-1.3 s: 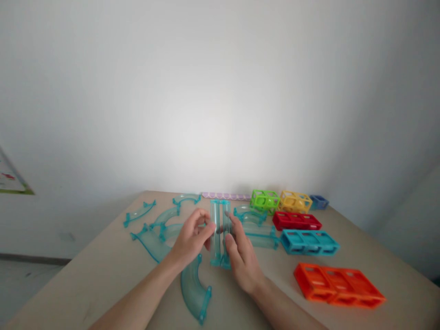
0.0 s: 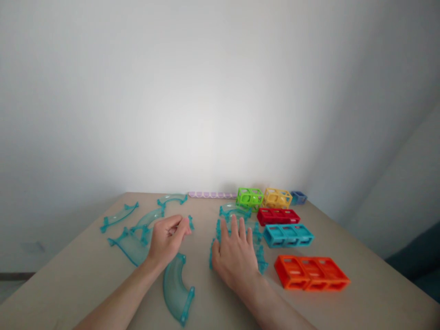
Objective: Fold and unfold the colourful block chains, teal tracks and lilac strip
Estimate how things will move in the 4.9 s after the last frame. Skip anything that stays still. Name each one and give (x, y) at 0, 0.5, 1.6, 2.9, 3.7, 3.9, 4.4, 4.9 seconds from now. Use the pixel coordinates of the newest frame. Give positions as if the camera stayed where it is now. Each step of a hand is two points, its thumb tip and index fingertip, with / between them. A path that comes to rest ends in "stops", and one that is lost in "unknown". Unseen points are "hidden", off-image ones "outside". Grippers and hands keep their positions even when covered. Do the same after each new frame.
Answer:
wide curved teal track: (175, 291) (175, 291) (178, 284) (175, 291) (175, 288) (177, 288) (200, 259) (199, 259)
wide curved teal track: (148, 218) (148, 218) (148, 218) (148, 218) (149, 218) (149, 213) (156, 198) (110, 206)
wavy teal slope track: (165, 231) (165, 231) (170, 226) (174, 228) (174, 228) (174, 228) (193, 219) (160, 214)
left hand: (188, 220)/(187, 236) (185, 216)/(184, 233) (184, 225)/(186, 219) (154, 219)/(146, 218) (151, 222)/(147, 221) (151, 214)/(147, 208) (161, 202)/(162, 204) (119, 205)/(118, 198)
right hand: (219, 241)/(223, 218) (224, 239)/(225, 216) (187, 306)/(177, 277) (180, 317)/(170, 274) (180, 309)/(172, 278) (173, 318)/(173, 279) (202, 246)/(197, 243) (201, 244)/(199, 240)

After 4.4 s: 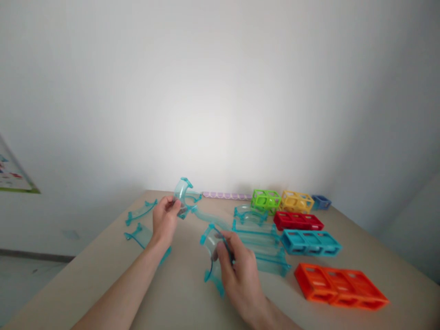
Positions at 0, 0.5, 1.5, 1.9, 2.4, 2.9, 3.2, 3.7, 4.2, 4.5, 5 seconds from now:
wide curved teal track: (217, 258) (216, 258) (220, 256) (231, 248) (226, 255) (213, 251) (220, 233) (219, 229) (218, 231) (206, 236) (194, 241)
wide curved teal track: (177, 196) (138, 202) (167, 195) (211, 240) (201, 240) (210, 248) (215, 230) (213, 228) (213, 231) (203, 234) (192, 239)
wavy teal slope track: (208, 218) (178, 212) (163, 232) stops
left hand: (179, 201)/(179, 202) (142, 202)/(141, 195) (177, 197)/(174, 199) (211, 245)/(218, 247) (209, 229)/(202, 243) (210, 244)/(213, 244) (209, 241)/(209, 232) (211, 227)/(213, 232) (210, 224)/(212, 235) (209, 220)/(211, 221) (199, 204)/(202, 209)
right hand: (219, 246)/(214, 242) (218, 244)/(215, 240) (223, 240)/(219, 240) (232, 230)/(231, 232) (226, 239)/(218, 239) (223, 248)/(218, 231) (218, 249)/(230, 218) (213, 246)/(222, 220) (211, 248)/(219, 224) (209, 256)/(212, 226) (206, 265)/(202, 239)

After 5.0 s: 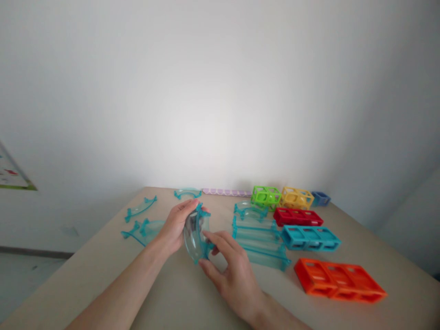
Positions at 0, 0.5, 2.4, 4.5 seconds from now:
wide curved teal track: (195, 237) (194, 223) (271, 299) (271, 299)
wide curved teal track: (192, 235) (193, 224) (270, 304) (270, 304)
wavy teal slope track: (159, 227) (159, 227) (163, 227) (200, 248)
wavy teal slope track: (144, 237) (144, 237) (144, 237) (173, 234)
left hand: (200, 200)/(202, 205) (184, 196)/(193, 198) (194, 215)/(194, 214) (184, 236)/(185, 237)
right hand: (207, 260)/(203, 235) (219, 247)/(219, 229) outside (191, 257)/(189, 265)

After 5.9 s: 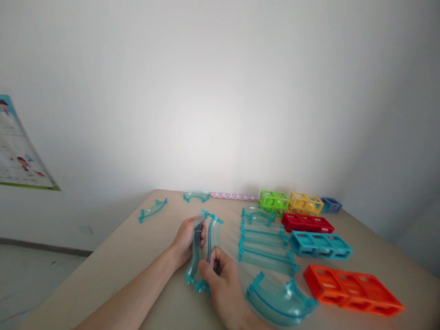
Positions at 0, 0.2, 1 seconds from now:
wavy teal slope track: (212, 252) (207, 253) (202, 244)
left hand: (206, 217)/(205, 227) (207, 215)/(208, 230) (192, 205)/(195, 207)
right hand: (203, 263)/(211, 271) (206, 267)/(209, 268) (199, 272)/(210, 241)

